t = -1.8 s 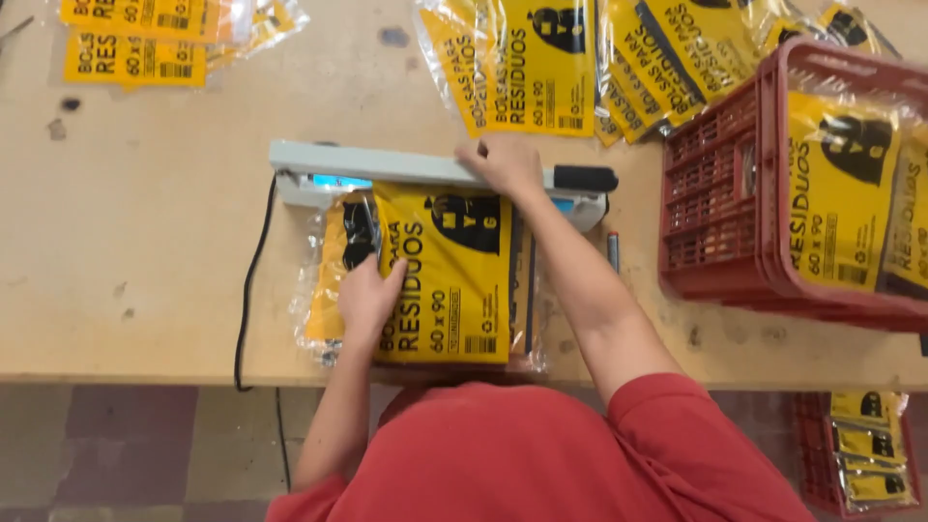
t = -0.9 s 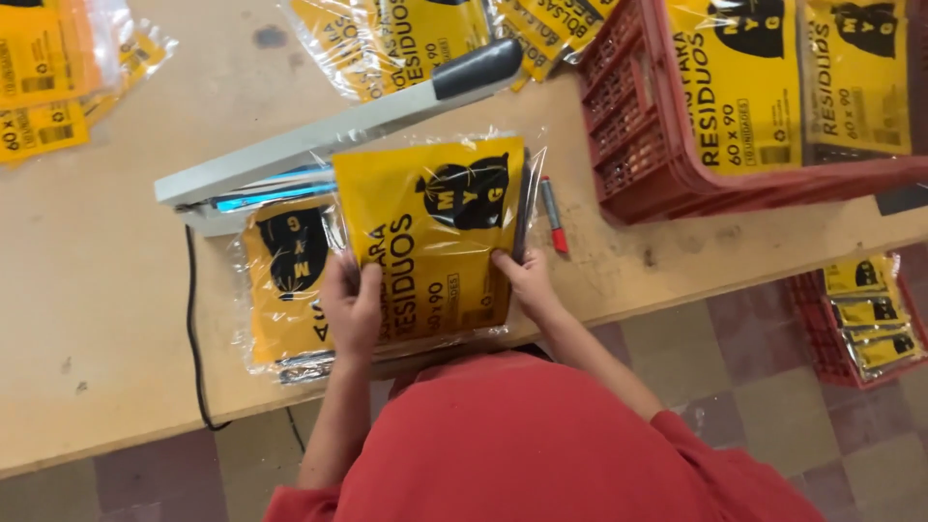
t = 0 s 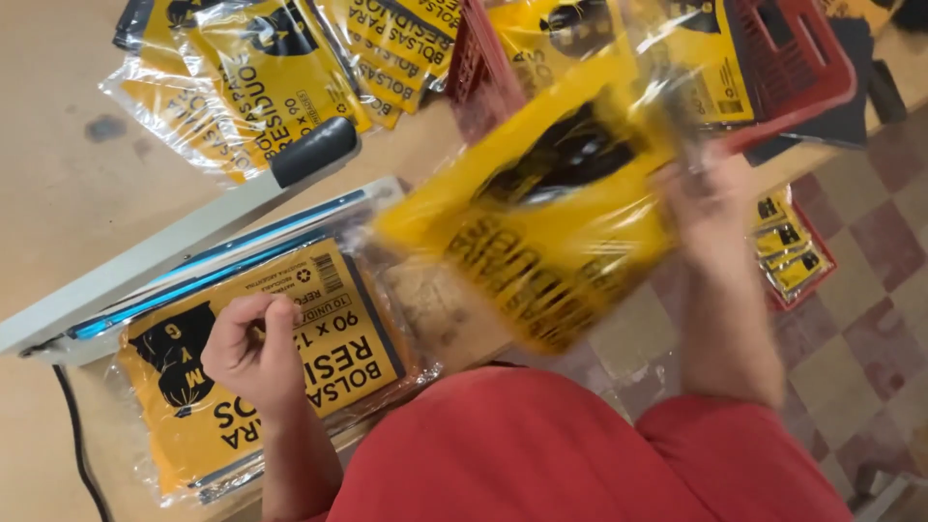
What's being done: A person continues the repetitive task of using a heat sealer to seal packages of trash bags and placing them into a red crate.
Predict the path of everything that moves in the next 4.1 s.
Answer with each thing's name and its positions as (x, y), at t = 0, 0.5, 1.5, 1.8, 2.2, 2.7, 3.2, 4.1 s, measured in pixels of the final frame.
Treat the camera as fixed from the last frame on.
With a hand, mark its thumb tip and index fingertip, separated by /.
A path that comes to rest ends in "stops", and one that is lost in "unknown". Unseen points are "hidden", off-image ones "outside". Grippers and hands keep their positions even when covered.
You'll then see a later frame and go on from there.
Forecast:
yellow trash bag package: (544, 203) (706, 8) stops
yellow trash bag package: (278, 80) (278, 80) outside outside hidden (378, 225) (368, 281) (368, 277)
left hand: (278, 295)/(285, 307) (321, 281)/(329, 282) (330, 272)/(328, 276) (333, 243)/(334, 249) (263, 160)/(198, 150) (215, 314)/(234, 319) (264, 272)/(269, 270) (284, 260)/(282, 256)
right hand: (696, 157)/(703, 154) outside outside outside outside (451, 191)/(450, 152) (413, 212)/(415, 196) (418, 181)/(422, 170)

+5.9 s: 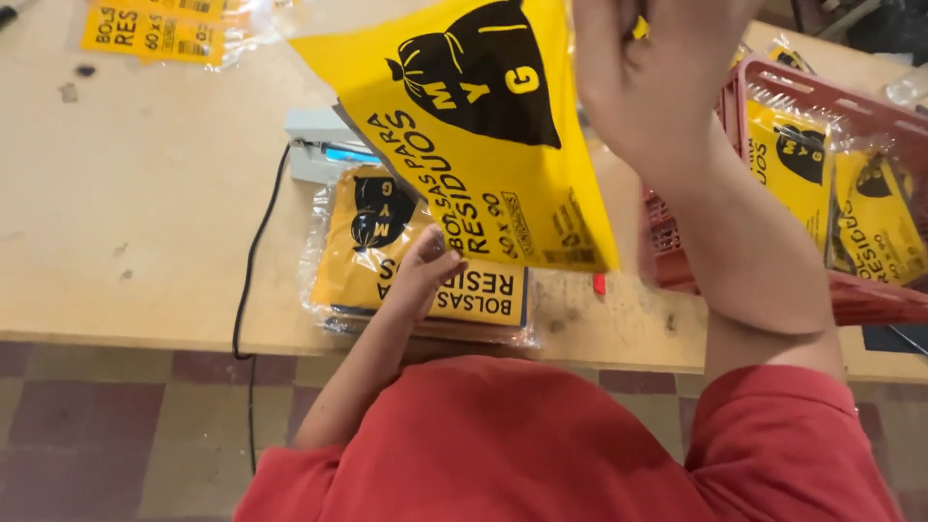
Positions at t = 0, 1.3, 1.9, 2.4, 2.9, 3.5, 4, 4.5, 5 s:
heat sealer lever with black grip: (334, 123) (334, 123) (334, 123) (334, 123) (444, 152) (442, 151) (440, 150) (440, 139) (447, 111)
yellow trash bag package: (471, 138) (463, 262) (444, 256) (443, 255) (440, 257) (444, 256) (444, 256) (442, 245) (444, 245)
left hand: (459, 260)/(454, 235) (385, 243)/(371, 248) (383, 180)/(379, 186) (379, 182)/(378, 189) (379, 185)/(377, 192) (408, 207)/(390, 212) (417, 211)/(391, 209) (418, 215)/(388, 214) (407, 218)/(397, 219)

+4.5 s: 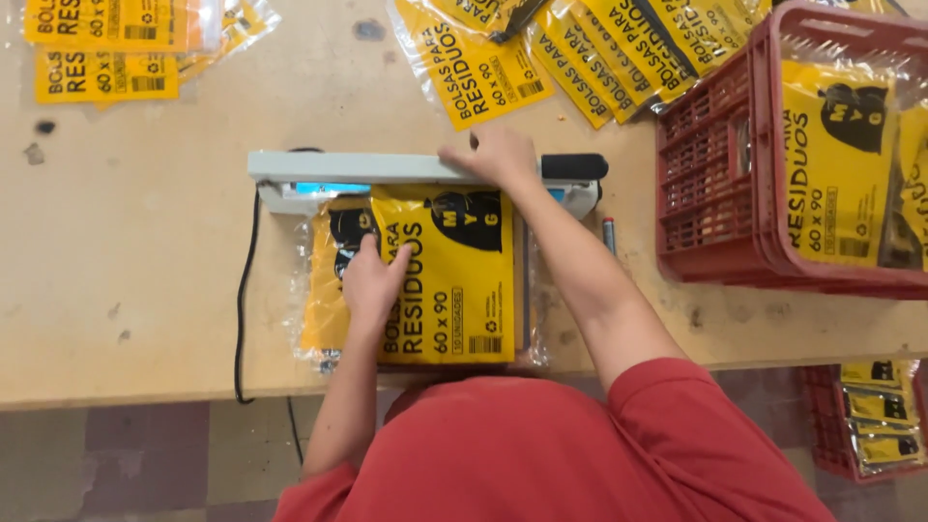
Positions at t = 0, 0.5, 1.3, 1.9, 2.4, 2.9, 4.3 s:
yellow trash bag package: (447, 273) (450, 277) (532, 311) (710, 283) outside stops
yellow trash bag package: (486, 15) (486, 15) (486, 15) (486, 15) (486, 15) (486, 15) (484, 233)
left hand: (415, 250)/(384, 248) (403, 256)/(392, 257) (432, 250)/(437, 243) (451, 267)/(448, 282) (461, 281)/(459, 284) (445, 274)/(438, 274) (323, 227)/(387, 170)
right hand: (434, 152)/(471, 159) (503, 198)/(507, 182) (577, 313)/(578, 317) (834, 307)/(873, 292) (806, 52)/(820, 25) (508, 42)/outside (522, 273)/(540, 293)

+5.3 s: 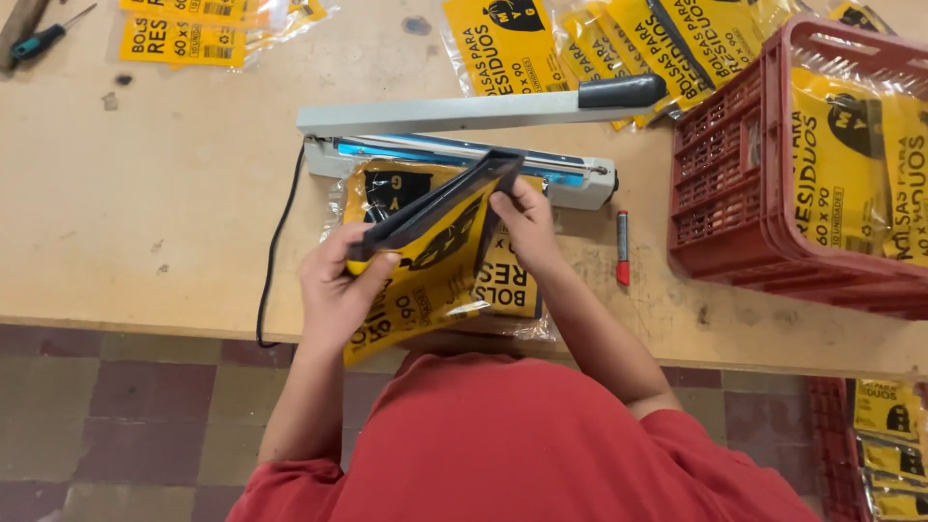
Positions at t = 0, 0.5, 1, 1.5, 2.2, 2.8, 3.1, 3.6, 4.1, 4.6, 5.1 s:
heat sealer lever with black grip: (481, 107) (481, 107) (481, 107) (481, 107) (486, 79) (453, 119) (449, 118) (443, 120) (440, 119) (446, 127) (478, 98)
yellow trash bag package: (428, 254) (435, 251) (469, 279) (453, 260) (447, 261) (449, 282) (451, 284) (454, 280) (454, 275) (449, 261) (447, 263)
left hand: (392, 247)/(385, 233) (314, 223)/(326, 214) (402, 210)/(395, 212) (386, 169)/(384, 176) (381, 163)/(386, 171) (385, 181)/(384, 194) (405, 185)/(399, 201) (413, 192)/(402, 203) (423, 204)/(395, 208) (423, 208)/(402, 211) (415, 237)/(416, 233)
right hand: (487, 190)/(476, 180) (587, 197)/(545, 208) (531, 185)/(525, 185) (534, 183)/(544, 180) (468, 81)/(494, 86) (462, 129)/(488, 153) (462, 132)/(494, 163) (461, 134)/(491, 162) (458, 129)/(487, 156) (459, 117)/(481, 139) (529, 201)/(554, 169)

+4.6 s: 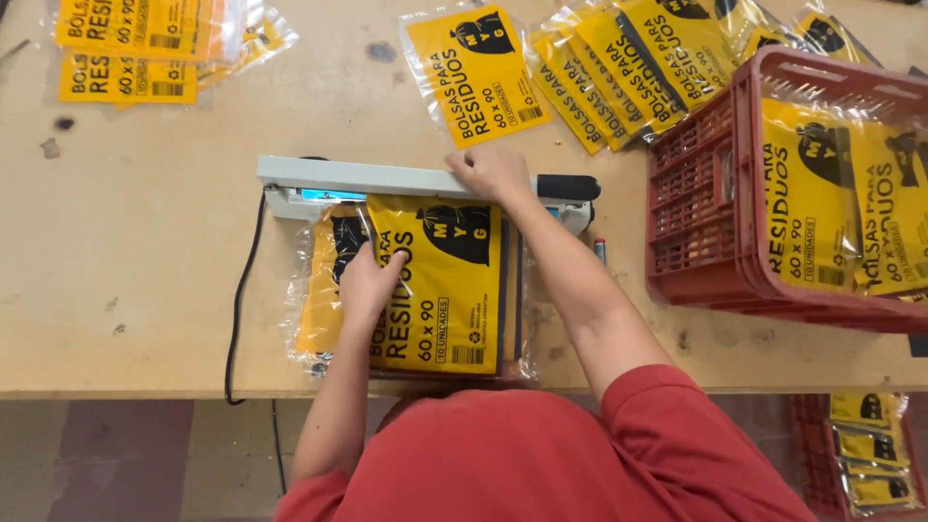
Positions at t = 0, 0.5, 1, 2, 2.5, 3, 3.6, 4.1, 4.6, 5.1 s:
heat sealer lever with black grip: (428, 180) (464, 185) (464, 185) (464, 185) (464, 185) (464, 185) (455, 182) (427, 187) (426, 179) (425, 177)
yellow trash bag package: (436, 284) (437, 291) (512, 298) (448, 299) (415, 302) (421, 301) (427, 297) stops
left hand: (408, 253)/(386, 253) (401, 289)/(402, 285) (448, 258)/(457, 254) (401, 214)/(402, 214) (369, 206)/(367, 207) (353, 219)/(352, 224) (352, 211)/(358, 222) (349, 208)/(355, 221) (361, 217)/(364, 232) (381, 235)/(368, 244)
right hand: (440, 154)/(464, 171) (519, 249)/(543, 215) (591, 328)/(599, 353) (521, 316)/(523, 325) (507, 228)/(505, 231) (506, 215)/(510, 207) (438, 172)/(451, 173) (447, 166)/(474, 190) stops

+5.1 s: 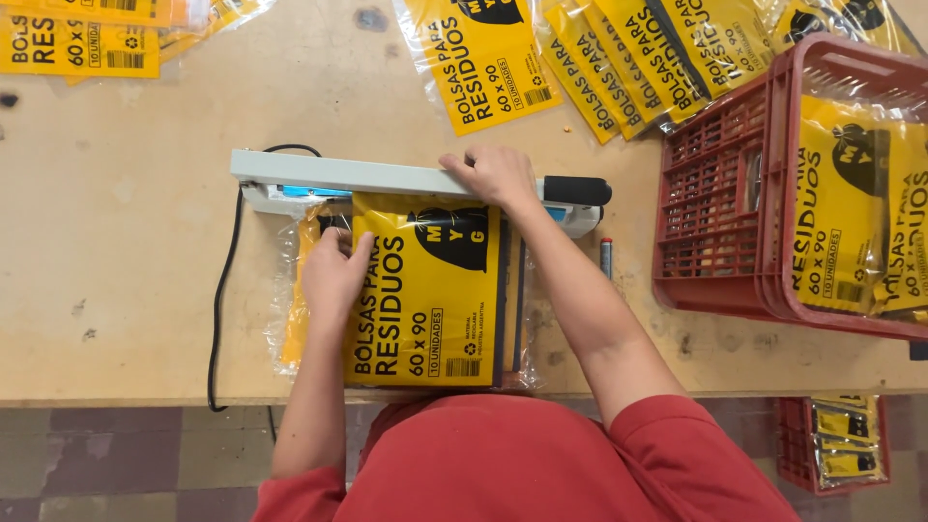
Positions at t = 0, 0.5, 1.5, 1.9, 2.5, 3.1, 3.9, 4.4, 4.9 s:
yellow trash bag package: (426, 290) (429, 290) (437, 299) (502, 310) (854, 212) stops
yellow trash bag package: (710, 38) (710, 38) (710, 38) (710, 38) (710, 38) (686, 18) outside (726, 293) (481, 330)
left hand: (372, 237)/(358, 245) (396, 257)/(359, 252) (385, 285)/(372, 311) (430, 357)/(421, 388) (458, 311)/(448, 321) (423, 282)/(418, 295) (462, 272)/(452, 282) (489, 421)/(530, 315) (435, 299)/(425, 288)
right hand: (438, 160)/(472, 179) (438, 159)/(472, 179) (504, 270)/(539, 239) (602, 357)/(599, 338) (884, 99)/(919, 77) (630, 41)/(666, 4) outside (685, 361)/(700, 384) (539, 273)/(561, 254)

